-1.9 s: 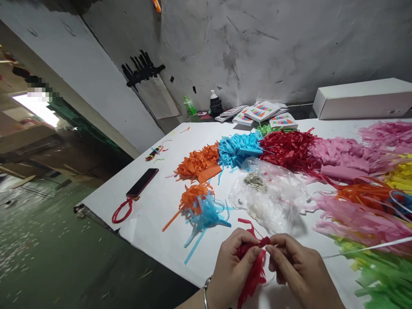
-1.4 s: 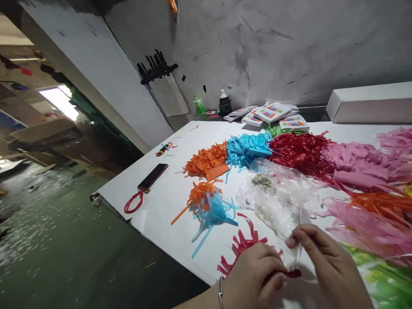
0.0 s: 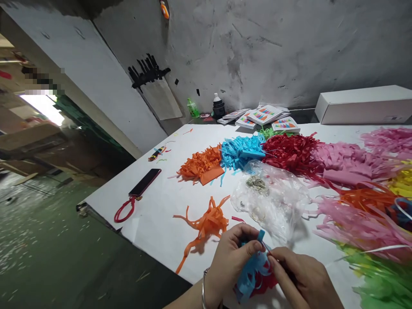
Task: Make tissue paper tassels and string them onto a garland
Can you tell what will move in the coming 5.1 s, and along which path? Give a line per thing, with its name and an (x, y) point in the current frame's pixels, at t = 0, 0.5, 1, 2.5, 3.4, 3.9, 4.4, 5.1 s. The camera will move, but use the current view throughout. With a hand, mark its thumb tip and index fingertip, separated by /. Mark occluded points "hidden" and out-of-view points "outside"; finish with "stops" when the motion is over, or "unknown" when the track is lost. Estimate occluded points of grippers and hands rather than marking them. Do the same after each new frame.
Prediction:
blue tissue tassel: (252, 268) (250, 269) (252, 272) (276, 280) stops
orange tissue tassel: (210, 223) (210, 223) (210, 223) (241, 248) (257, 275) (258, 274) (257, 274) (259, 280)
white ribbon: (354, 254) (345, 254) (381, 253) hidden (342, 258) (343, 256) (342, 257) (337, 257)
thin metal needle: (267, 248) (267, 251) (268, 252) hidden (271, 240) (270, 243) (270, 243) hidden
left hand: (265, 245)/(260, 238) (265, 255)/(258, 228) (266, 251)/(256, 226) (235, 263)/(244, 260) (261, 239)/(262, 246) (260, 240)/(262, 248) (259, 241)/(261, 247) (267, 247)/(262, 254)
right hand: (271, 262)/(267, 271) (268, 252)/(269, 267) (270, 251)/(269, 264) (275, 269)/(270, 274) (279, 254)/(272, 258) (278, 255)/(271, 261) (279, 255)/(270, 261) (273, 278)/(270, 281)

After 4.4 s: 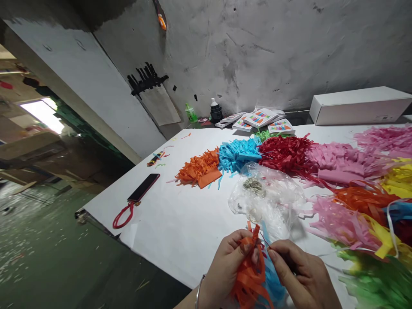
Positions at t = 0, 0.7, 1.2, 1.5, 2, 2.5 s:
red tissue tassel: hidden hidden hidden hidden (250, 239) (343, 257)
blue tissue tassel: (273, 279) (273, 279) (273, 279) (273, 279) (280, 274) (400, 258)
orange tissue tassel: (250, 273) (252, 279) (254, 280) (253, 274) (254, 264) (350, 231)
multicoloured tassel garland: (370, 233) (370, 233) (370, 233) (370, 233) (370, 233) outside
white ribbon: (332, 253) (328, 254) (330, 255) (331, 254) (245, 235) (238, 213)
thin metal needle: (264, 243) hidden hidden hidden (216, 205) (165, 199)
left hand: (253, 241)/(256, 248) (261, 246)/(258, 254) (263, 254)/(263, 264) (263, 256)/(265, 250) (220, 208)/(218, 215) (175, 202)/(168, 204)
right hand: (272, 255)/(264, 260) (267, 278)/(264, 281) (266, 252)/(260, 252) (263, 256)/(260, 262) (278, 249)/(276, 257) (396, 225)/(384, 221)

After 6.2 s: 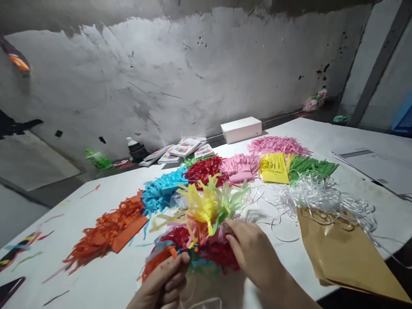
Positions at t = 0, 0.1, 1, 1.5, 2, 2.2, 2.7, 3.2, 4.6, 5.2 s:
multicoloured tassel garland: (201, 233) (199, 241) (180, 256) (187, 266) (183, 256) (183, 264) (178, 275) (183, 298) outside (164, 299)
white ribbon: (206, 302) (190, 305) (208, 246) (213, 228) (189, 264) (238, 252) (198, 305) (201, 284) (235, 243) (216, 235)
left hand: (174, 255)/(183, 259) (166, 257)/(174, 257) (156, 271)/(167, 272) (169, 267)/(172, 272) (185, 268)/(193, 265) (192, 292)/(202, 285) outside outside/(196, 304) (180, 275)/(190, 259) (161, 244)/(168, 249)
right hand: (232, 233)/(224, 222) (242, 232)/(234, 225) (215, 241)/(217, 254) (214, 223)/(219, 228) (186, 269)/(186, 277) (182, 276)/(184, 290) (187, 277)/(201, 292) (195, 299)/outside (189, 266)/(201, 283) (239, 228)/(247, 244)

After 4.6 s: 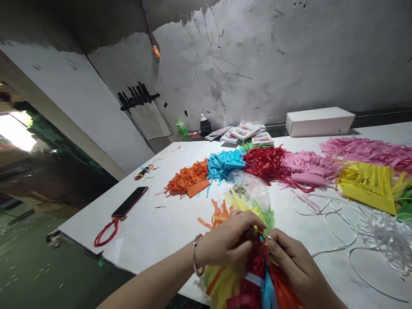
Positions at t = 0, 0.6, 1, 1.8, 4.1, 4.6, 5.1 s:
multicoloured tassel garland: (248, 266) (237, 251) (229, 247) (242, 250) (260, 240) (239, 227) (224, 216)
white ribbon: (328, 249) (283, 225) (312, 221) (315, 231) (315, 230) (315, 230) (252, 213)
left hand: (256, 243)/(266, 234) (237, 208)/(239, 214) (231, 207)/(233, 214) (251, 237)/(257, 242) (268, 258)/(272, 229) unknown
right hand: (268, 241)/(273, 261) (325, 234)/(329, 256) (337, 205)/(339, 203) (239, 252)/(242, 233) unknown

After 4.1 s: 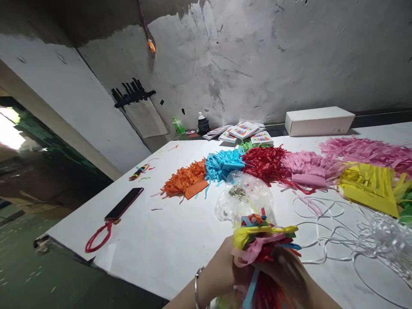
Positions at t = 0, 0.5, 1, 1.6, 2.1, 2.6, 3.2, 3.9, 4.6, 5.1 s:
multicoloured tassel garland: (263, 249) (240, 233) (224, 221) (216, 214) (215, 215) (230, 226) (243, 258) (246, 281) (250, 278) (239, 241)
white ribbon: (315, 236) (315, 236) (253, 217) (248, 237) (243, 235) (243, 255) (307, 225) (250, 256) (252, 247) (240, 223)

